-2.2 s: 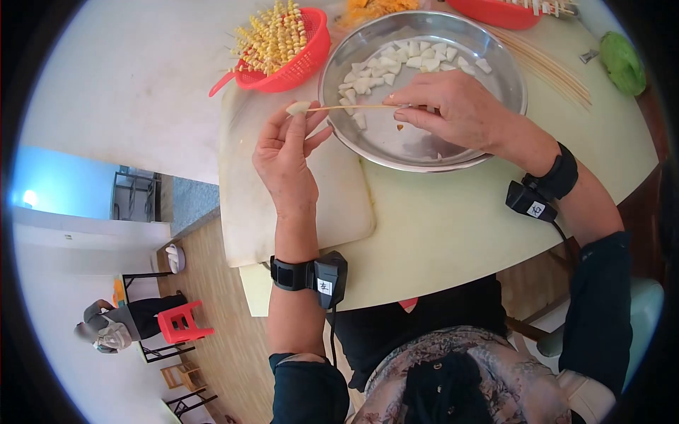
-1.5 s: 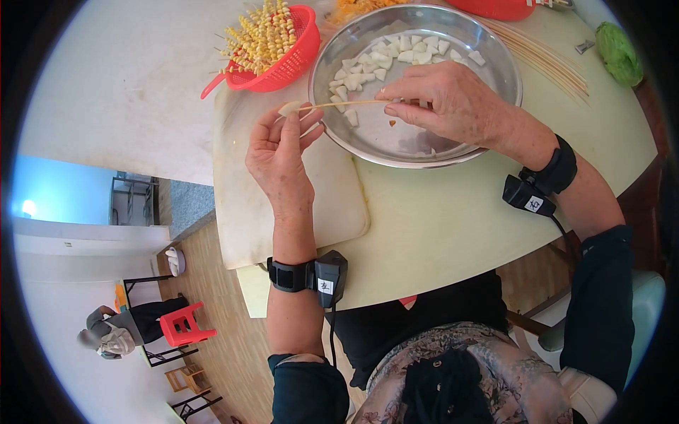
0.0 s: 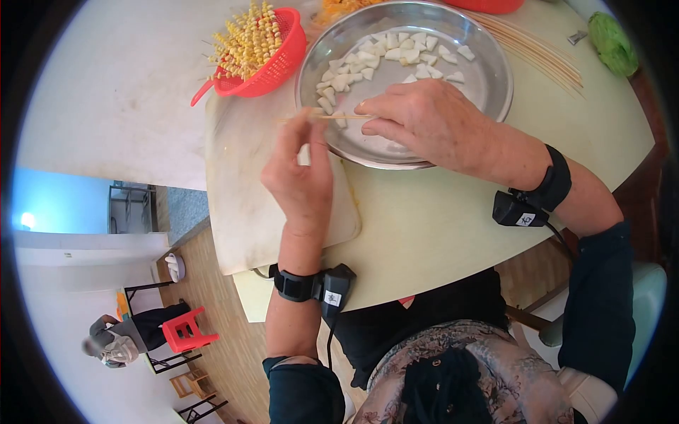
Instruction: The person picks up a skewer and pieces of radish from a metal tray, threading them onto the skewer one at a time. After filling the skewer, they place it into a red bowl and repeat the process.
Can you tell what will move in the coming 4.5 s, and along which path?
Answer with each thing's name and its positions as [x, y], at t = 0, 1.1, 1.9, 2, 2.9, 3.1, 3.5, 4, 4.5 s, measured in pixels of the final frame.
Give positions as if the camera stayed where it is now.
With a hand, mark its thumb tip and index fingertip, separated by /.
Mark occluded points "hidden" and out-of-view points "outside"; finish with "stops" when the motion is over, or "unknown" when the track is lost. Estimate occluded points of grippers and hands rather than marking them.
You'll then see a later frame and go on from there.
bamboo skewer: [345, 116] [351, 51] [361, 51] [354, 52] [350, 94] [351, 93] [348, 97] [348, 100] [347, 105]
white radish piece: [316, 113] [378, 61] [383, 54] [379, 56] [377, 89] [377, 88] [373, 92] [373, 95] [371, 99]
white radish piece: hidden hidden [323, 73] [308, 74] [282, 102] [280, 101] [278, 102] [279, 103] [304, 103]
left hand: [320, 127]/[311, 112] [325, 112]/[318, 87] [319, 79]/[318, 75] [303, 82]/[303, 78] [288, 110]/[283, 105] [287, 109]/[281, 106] [284, 109]/[276, 108] [284, 112]/[276, 110] unknown
right hand: [371, 130]/[383, 121] [385, 69]/[397, 82] [391, 63]/[400, 66] [389, 67]/[397, 68] [387, 100]/[395, 94] [387, 102]/[393, 94] [380, 105]/[392, 101] [378, 109]/[394, 105] [377, 113]/[387, 108]

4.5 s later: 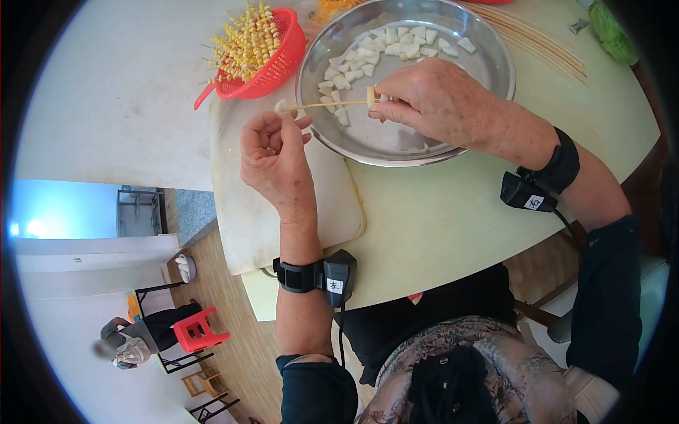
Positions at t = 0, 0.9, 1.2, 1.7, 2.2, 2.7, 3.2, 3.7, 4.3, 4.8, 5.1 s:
bamboo skewer: [347, 103] [338, 107] [339, 107] [393, 3] outside outside outside outside outside outside outside
white radish piece: [370, 96] [365, 103] [363, 104] [412, 9] [409, 5] [411, 9] [413, 4] hidden hidden hidden hidden
white radish piece: [303, 103] [348, 104] [353, 104] [404, 7] [403, 4] [404, 7] [407, 1] outside outside outside outside
right hand: [377, 110]/[388, 104] [372, 118]/[382, 111] [373, 117]/[383, 111] [415, 7]/[420, 25] [410, 7]/[421, 21] [411, 9]/[419, 12] [412, 4]/[428, 29] outside/[423, 10] outside/[415, 7] outside/[415, 11] outside/[413, 6]

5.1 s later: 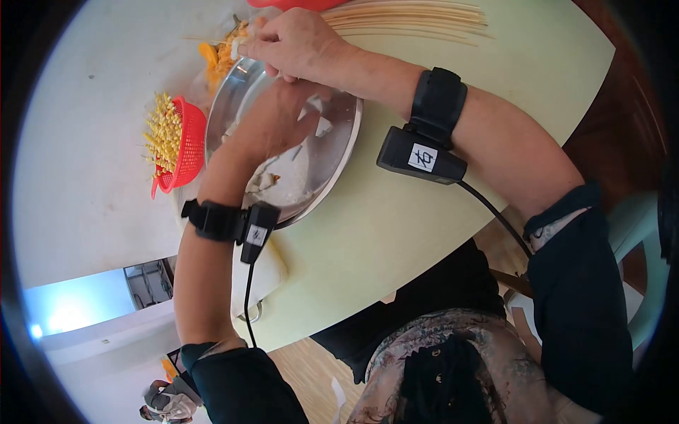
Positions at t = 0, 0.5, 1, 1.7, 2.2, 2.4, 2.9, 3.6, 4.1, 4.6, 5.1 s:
bamboo skewer: [227, 43] [227, 47] [225, 59] [227, 153] [229, 155] [228, 156] [229, 155] [230, 156] [229, 161] stops
white radish piece: hidden hidden hidden [247, 140] [246, 142] [247, 142] [248, 141] [249, 143] [247, 147] [246, 151] [244, 154]
white radish piece: [236, 48] [236, 50] [234, 63] [240, 143] [240, 145] [241, 145] [241, 144] [242, 146] [240, 150] [239, 155] [237, 157]
left hand: [312, 113]/[321, 92] [319, 141]/[323, 125] [245, 139]/[243, 127] [195, 179]/[195, 170] [197, 178]/[196, 171] [196, 179]/[196, 172] [196, 179]/[194, 174] [195, 180]/[193, 177] [195, 179]/[194, 179] [197, 181]/[193, 178] [210, 177]/[206, 173]
right hand: [236, 51]/[263, 55] [239, 53]/[263, 65] [236, 68]/[266, 76] [254, 146]/[271, 138] [253, 153]/[270, 139] [253, 152]/[271, 139] [255, 152]/[275, 139] [256, 152]/[276, 139] [253, 157]/[273, 142] [250, 161]/[275, 147] [249, 165]/[271, 147]

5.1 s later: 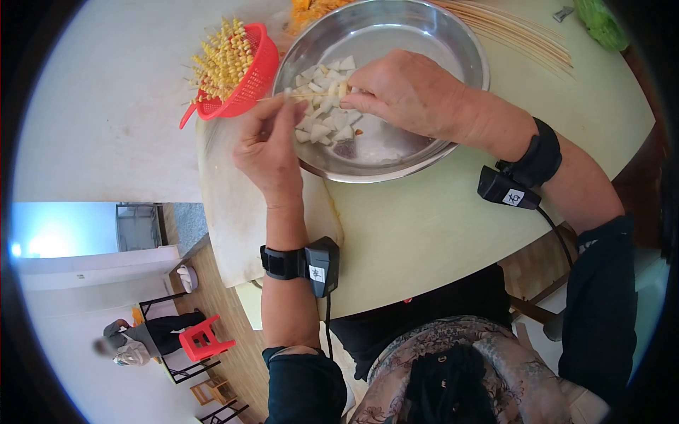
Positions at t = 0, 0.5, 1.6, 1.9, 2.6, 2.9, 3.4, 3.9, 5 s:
bamboo skewer: [317, 95] [315, 97] [313, 98] [315, 99] [317, 54] [315, 56] [307, 72] [310, 101] [312, 101]
white radish piece: [343, 91] [343, 93] [339, 93] [338, 97] [345, 58] [342, 59] [337, 71] [341, 94] [343, 94]
white radish piece: [333, 91] [333, 93] [329, 94] [328, 97] [335, 56] [332, 57] [326, 71] [329, 95] [332, 95]
white radish piece: [287, 94] [318, 97] [319, 95] [317, 97] [324, 55] [321, 56] [315, 72] [319, 99] [322, 99]
white radish piece: hidden hidden hidden hidden [347, 134] [346, 134] [284, 104] [254, 112] [255, 111]
left hand: [287, 105]/[284, 99] [319, 106]/[314, 98] [321, 104]/[313, 87] [318, 108]/[312, 93] [328, 109]/[326, 94] [343, 145]/[343, 127] [287, 107]/[287, 96] [259, 117]/[256, 108] [262, 116]/[254, 108]
right hand: [350, 102]/[373, 96] [349, 105]/[368, 99] [348, 105]/[369, 101] [347, 111]/[367, 104] [348, 70]/[370, 73] [344, 65]/[370, 69] [347, 82]/[368, 82] [348, 107]/[359, 102] [349, 105]/[367, 103]

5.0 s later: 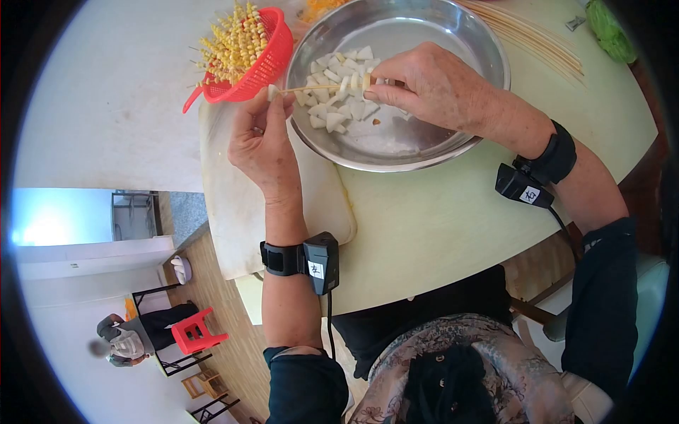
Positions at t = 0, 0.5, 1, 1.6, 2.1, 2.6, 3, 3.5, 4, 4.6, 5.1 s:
bamboo skewer: [334, 86] [335, 86] [336, 89] [336, 91] [336, 93] [335, 92] [336, 58] [340, 30] [337, 28] [329, 90] [332, 90]
white radish piece: [367, 82] [369, 81] [370, 82] [364, 87] [365, 89] [364, 89] [367, 59] [370, 39] [369, 37] [362, 85] [364, 85]
white radish piece: [355, 82] [356, 83] [358, 84] [354, 87] [354, 89] [354, 88] [356, 58] [360, 36] [359, 35] [349, 84] [352, 85]
white radish piece: [345, 85] [347, 85] [349, 86] [344, 89] [344, 91] [344, 91] [345, 58] [350, 32] [347, 31] [339, 88] [342, 89]
white radish piece: [273, 92] [277, 91] [285, 91] [317, 85] [320, 89] [320, 90] [333, 57] [339, 28] [337, 25] [319, 92] [323, 93]
left hand: [278, 99]/[270, 90] [279, 97]/[275, 87] [284, 97]/[281, 88] [326, 98]/[321, 86] [325, 99]/[324, 88] [326, 99]/[324, 91] [334, 88]/[323, 70] [400, 110]/[405, 91] [363, 87]/[360, 77] [262, 110]/[263, 100] [263, 111]/[265, 96]
right hand: [373, 93]/[389, 93] [373, 91]/[389, 95] [372, 96]/[391, 97] [372, 96]/[384, 95] [371, 101]/[389, 99] [371, 99]/[389, 93] [367, 66]/[387, 77] [364, 44]/[387, 60] [366, 39]/[395, 64] [370, 97]/[380, 93] [371, 98]/[380, 93]

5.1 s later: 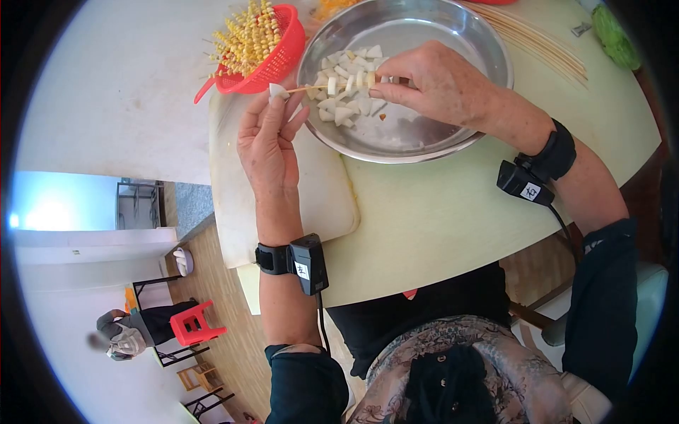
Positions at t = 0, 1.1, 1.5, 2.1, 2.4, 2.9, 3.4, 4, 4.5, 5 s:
bamboo skewer: [341, 84] [342, 87] [342, 86] [341, 87] [340, 87] [340, 87] [339, 88] [338, 90] [338, 93] [349, 55]
white radish piece: [371, 79] [372, 83] [371, 82] [371, 83] [370, 83] [370, 83] [369, 86] [367, 88] [368, 91] [380, 55]
white radish piece: [360, 79] [361, 82] [360, 82] [359, 83] [359, 83] [360, 83] [359, 87] [357, 88] [356, 91] [369, 54]
white radish piece: [350, 83] [352, 86] [350, 85] [350, 86] [349, 86] [350, 86] [349, 88] [346, 89] [346, 92] [359, 55]
white radish piece: [332, 85] [334, 88] [332, 87] [332, 89] [330, 89] [331, 89] [330, 89] [328, 90] [328, 94] [342, 55]
white radish piece: [278, 91] [281, 95] [278, 93] [278, 95] [276, 95] [277, 95] [278, 95] [304, 92] [313, 94] [330, 54]
left hand: [274, 101]/[276, 88] [283, 103]/[278, 96] [279, 105]/[275, 95] [282, 103]/[276, 97] [280, 101]/[274, 97] [285, 101]/[273, 98] [285, 103]/[272, 98] [307, 101]/[297, 93] [316, 103]/[311, 87] [330, 105]/[327, 90]
right hand: [378, 91]/[387, 89] [380, 94]/[390, 91] [378, 93]/[387, 91] [378, 94]/[389, 91] [377, 93]/[389, 92] [377, 93]/[393, 92] [375, 94]/[395, 97] [373, 95]/[392, 99] [374, 101]/[395, 100] [384, 67]/[409, 75]

